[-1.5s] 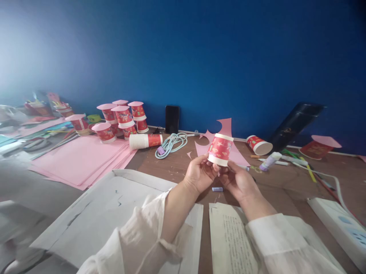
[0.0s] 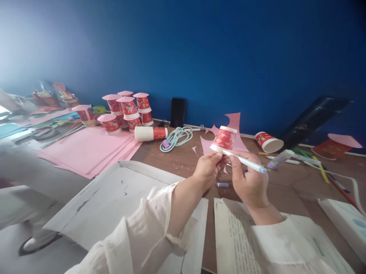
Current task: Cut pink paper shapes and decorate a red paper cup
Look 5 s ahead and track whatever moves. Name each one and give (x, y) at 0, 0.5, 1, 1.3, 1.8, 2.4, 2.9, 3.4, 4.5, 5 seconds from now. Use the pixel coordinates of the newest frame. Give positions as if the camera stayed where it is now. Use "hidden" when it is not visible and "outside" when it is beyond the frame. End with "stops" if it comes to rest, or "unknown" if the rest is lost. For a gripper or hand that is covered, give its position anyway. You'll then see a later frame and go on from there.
white pen with lavender end: (243, 161) (244, 160) (244, 161) (248, 161) (246, 160) (249, 161) (249, 160) (253, 161) (243, 160) (243, 160)

